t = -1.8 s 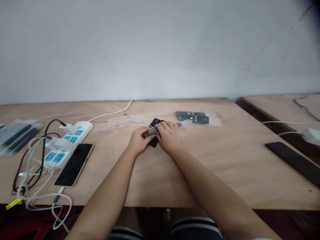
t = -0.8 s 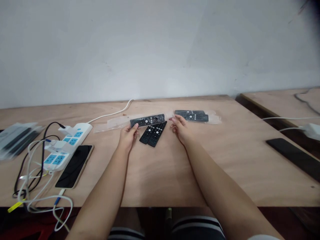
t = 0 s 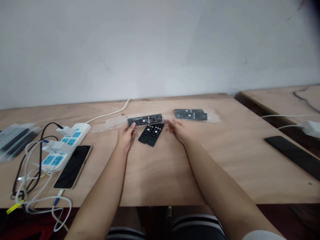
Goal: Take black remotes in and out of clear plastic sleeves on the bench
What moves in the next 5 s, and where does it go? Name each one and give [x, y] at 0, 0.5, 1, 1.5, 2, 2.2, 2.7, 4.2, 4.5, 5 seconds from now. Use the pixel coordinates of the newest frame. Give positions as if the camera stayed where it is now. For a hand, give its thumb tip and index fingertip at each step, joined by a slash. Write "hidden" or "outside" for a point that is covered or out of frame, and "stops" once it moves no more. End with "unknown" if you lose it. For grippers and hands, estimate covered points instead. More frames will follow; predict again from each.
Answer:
black remote control: [145, 120] [146, 120] [147, 120] [149, 121] [150, 122] [149, 122] [149, 122] [149, 122] [150, 122] [152, 121]
left hand: [137, 123]/[136, 126] [139, 124]/[138, 126] [140, 124]/[139, 126] [141, 125]/[141, 129] [143, 126]/[142, 130] [143, 126]/[142, 130] [144, 126]/[142, 130] [142, 125]/[141, 129] [141, 123]/[141, 129] [138, 123]/[142, 130]

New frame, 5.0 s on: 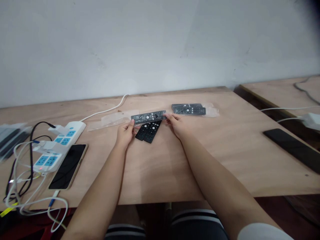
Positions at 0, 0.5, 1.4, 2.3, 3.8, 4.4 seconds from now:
black remote control: [149, 117] [150, 117] [155, 115] [153, 116] [150, 117] [149, 118]
clear plastic sleeve: [143, 118] [143, 118] [142, 118] [135, 122] [127, 124] [127, 123]
left hand: [134, 119]/[139, 127] [132, 119]/[135, 127] [130, 118]/[135, 129] [137, 121]/[138, 128] [132, 123]/[129, 124] [129, 123]/[126, 125]
right hand: [165, 114]/[163, 116] [166, 113]/[165, 114] [168, 113]/[169, 111] [167, 114]/[167, 112] [165, 114]/[165, 113] [164, 115]/[163, 113]

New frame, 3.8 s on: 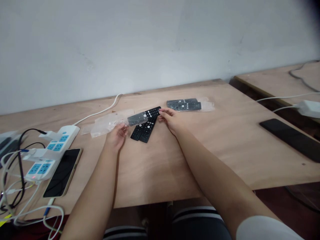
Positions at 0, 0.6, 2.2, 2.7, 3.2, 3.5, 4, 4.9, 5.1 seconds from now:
black remote control: [145, 116] [143, 117] [142, 122] stops
left hand: [125, 124]/[123, 125] [122, 123]/[119, 126] [122, 127]/[120, 128] [121, 126]/[116, 123] unknown
right hand: [159, 111]/[159, 110] [157, 113]/[158, 111] [154, 116]/[155, 115] stops

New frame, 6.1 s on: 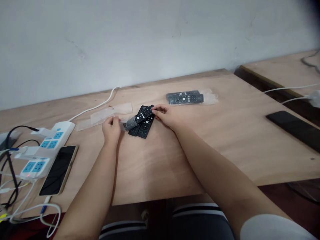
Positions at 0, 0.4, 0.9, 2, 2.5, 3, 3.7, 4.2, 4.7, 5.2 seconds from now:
black remote control: [140, 117] [140, 118] [140, 118] [140, 118] [144, 113] [147, 108] [145, 108] [145, 108] [144, 110] [143, 113]
clear plastic sleeve: [113, 119] [113, 119] [112, 118] [113, 120] [112, 122] [111, 123] [101, 126] [94, 131] stops
left hand: [117, 117]/[120, 121] [117, 116]/[121, 121] [121, 116]/[118, 118] [112, 117]/[110, 120] [106, 114]/[104, 113] [130, 111]/[127, 108] [118, 114]/[118, 114] [127, 111]/[125, 109] [139, 117]/[133, 112] [139, 118]/[136, 116]
right hand: [151, 111]/[151, 110] [151, 111]/[151, 110] [152, 111]/[152, 109] [153, 110]/[153, 108] [157, 106]/[158, 104] [160, 104]/[160, 103] [160, 104]/[161, 103] [160, 104]/[161, 102] [158, 105]/[160, 103] [156, 108]/[157, 104]

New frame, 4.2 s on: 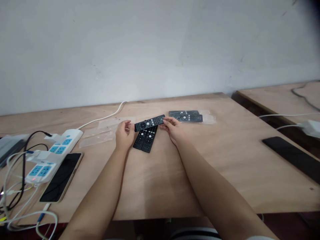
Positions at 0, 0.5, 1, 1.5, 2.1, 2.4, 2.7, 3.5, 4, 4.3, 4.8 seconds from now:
black remote control: [187, 118] [187, 118] [187, 118] [187, 118] [187, 118] [187, 118] [186, 118] [173, 134] [145, 148] [143, 146] [141, 149]
clear plastic sleeve: [194, 119] [194, 119] [194, 119] [194, 119] [193, 118] [194, 118] [193, 118] [179, 134] [152, 147] [149, 145] [147, 150]
left hand: [133, 125]/[132, 122] [143, 131]/[138, 125] [143, 132]/[140, 129] [140, 127]/[139, 132] [138, 126]/[138, 132] [139, 126]/[139, 132] [138, 126]/[138, 132] [133, 144]/[132, 145] [127, 146]/[131, 149] [122, 145]/[126, 149] [122, 146]/[126, 149]
right hand: [163, 121]/[164, 119] [162, 121]/[163, 120] [159, 124]/[160, 120] [176, 125]/[177, 115] [178, 119]/[180, 112] [180, 119]/[179, 114] [179, 120]/[179, 115] [170, 140]/[163, 130] [152, 152]/[148, 141] [173, 136]/[176, 129] unknown

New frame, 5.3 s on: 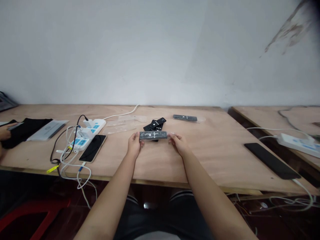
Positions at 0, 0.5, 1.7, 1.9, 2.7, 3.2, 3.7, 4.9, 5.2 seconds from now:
black remote control: [153, 135] [152, 135] [156, 134] [159, 134] [159, 131] [161, 133] [162, 132] [162, 133] [160, 135]
clear plastic sleeve: [156, 135] [153, 135] [154, 134] [153, 134] [151, 130] [145, 132] [142, 131] [131, 119] [131, 119]
left hand: [140, 131]/[141, 135] [142, 131]/[142, 134] [144, 133]/[142, 134] [141, 133]/[139, 134] [145, 134]/[144, 137] [138, 131]/[137, 135] [142, 132]/[141, 136] [156, 142]/[149, 128] [154, 139]/[151, 129]
right hand: [170, 133]/[167, 135] [167, 136]/[165, 136] [171, 133]/[170, 134] [172, 132]/[172, 133] [173, 133]/[175, 131] [175, 132]/[176, 129] [177, 131]/[179, 129] [176, 130]/[178, 130] [171, 130]/[174, 131]

